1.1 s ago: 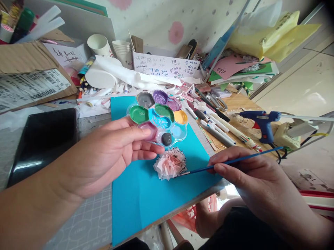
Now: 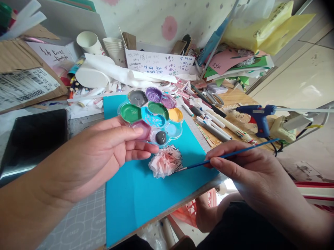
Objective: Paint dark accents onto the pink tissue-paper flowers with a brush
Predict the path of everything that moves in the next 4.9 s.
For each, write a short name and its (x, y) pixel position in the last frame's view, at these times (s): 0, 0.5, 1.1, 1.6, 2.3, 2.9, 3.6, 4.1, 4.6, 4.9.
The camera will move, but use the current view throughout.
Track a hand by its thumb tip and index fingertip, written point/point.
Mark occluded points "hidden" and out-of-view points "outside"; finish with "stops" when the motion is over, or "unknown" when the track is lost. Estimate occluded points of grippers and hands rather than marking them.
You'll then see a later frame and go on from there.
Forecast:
flower-shaped paint palette: (153, 115) (153, 115) (154, 115) (153, 115) (154, 115) (155, 116) (152, 113) (147, 110) (149, 113) (150, 114)
blue paintbrush: (226, 156) (228, 156) (227, 154) (223, 158) (221, 159) (244, 134) (225, 122) (213, 140) (214, 143) (215, 144)
left hand: (151, 126)/(151, 128) (151, 125)/(150, 126) (151, 125)/(154, 126) (150, 125)/(152, 125) (150, 125)/(150, 126) (152, 128)/(149, 131) (149, 124)/(143, 128) (145, 120)/(141, 124) (147, 126)/(141, 125) (146, 127)/(143, 126)
right hand: (207, 163)/(210, 163) (207, 159)/(210, 160) (208, 157)/(211, 160) (202, 163)/(207, 165) (201, 162)/(205, 166) (230, 135)/(230, 138) (217, 120)/(217, 126) (202, 143)/(205, 147) (200, 145)/(204, 148) (198, 150)/(204, 153)

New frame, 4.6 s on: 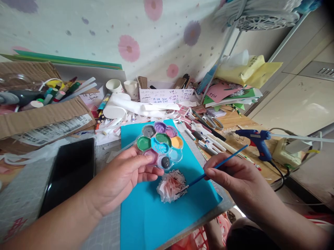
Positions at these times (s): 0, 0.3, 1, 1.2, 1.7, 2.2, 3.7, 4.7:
right hand: (200, 172)/(205, 174) (199, 177)/(205, 179) (201, 175)/(207, 175) (202, 172)/(207, 175) (200, 176)/(206, 176) (199, 179)/(205, 181) (200, 174)/(207, 176) (201, 171)/(207, 173)

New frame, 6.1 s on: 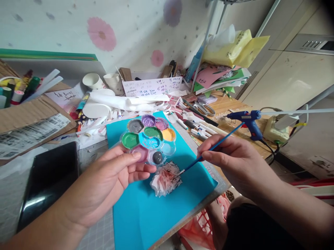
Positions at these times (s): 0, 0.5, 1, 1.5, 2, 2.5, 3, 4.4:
blue paintbrush: (208, 151) (207, 138) (202, 137) (201, 139) (209, 139) (208, 147) (202, 151) (200, 153)
left hand: (146, 152)/(142, 152) (151, 155)/(147, 154) (148, 152)/(142, 153) (153, 157)/(146, 156) (151, 155)/(144, 155) (146, 151)/(140, 150) stops
right hand: (198, 154)/(201, 154) (191, 144)/(195, 143) (201, 131)/(204, 137) (194, 137)/(199, 140) (199, 141)/(201, 140) (202, 145)/(204, 147) (193, 153)/(196, 154) (188, 159)/(194, 158)

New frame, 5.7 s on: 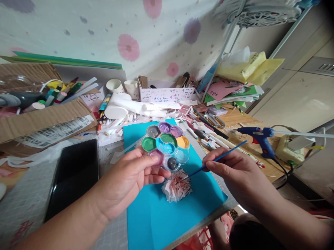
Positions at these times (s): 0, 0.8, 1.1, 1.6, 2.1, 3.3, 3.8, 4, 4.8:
right hand: (202, 161)/(205, 164) (200, 158)/(203, 161) (198, 159)/(201, 162) (196, 160)/(199, 163) (195, 161)/(200, 162) (207, 155)/(209, 158) (193, 163)/(199, 164) (194, 162)/(199, 163) (196, 159)/(201, 160)

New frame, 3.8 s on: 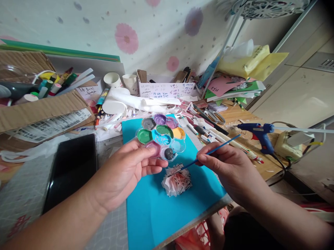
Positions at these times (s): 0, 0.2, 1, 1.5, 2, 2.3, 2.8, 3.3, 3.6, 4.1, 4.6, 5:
blue paintbrush: (208, 154) (208, 154) (209, 152) (209, 153) (208, 152) (205, 153) (207, 156) (207, 157) (203, 163) (206, 158) (205, 159) (207, 164)
right hand: (194, 158)/(200, 159) (195, 157)/(199, 159) (197, 154)/(202, 156) (198, 154)/(201, 156) (196, 153)/(199, 156) (193, 154)/(198, 157) (191, 159)/(196, 161) (193, 160)/(197, 162) (193, 164)/(197, 166) (195, 159)/(199, 161) (194, 160)/(197, 163) (196, 167)/(200, 168)

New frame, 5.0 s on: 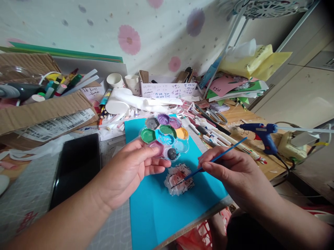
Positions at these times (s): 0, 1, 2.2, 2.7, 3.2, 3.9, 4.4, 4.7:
blue paintbrush: (209, 163) (221, 147) (223, 151) (211, 164) (212, 166) (216, 169) (228, 189) (239, 193)
right hand: (199, 166)/(203, 167) (210, 148)/(211, 147) (216, 152)/(217, 151) (197, 165)/(199, 167) (200, 167)/(201, 170) (201, 172)/(203, 176) (203, 188)/(195, 195) (206, 191)/(201, 197)

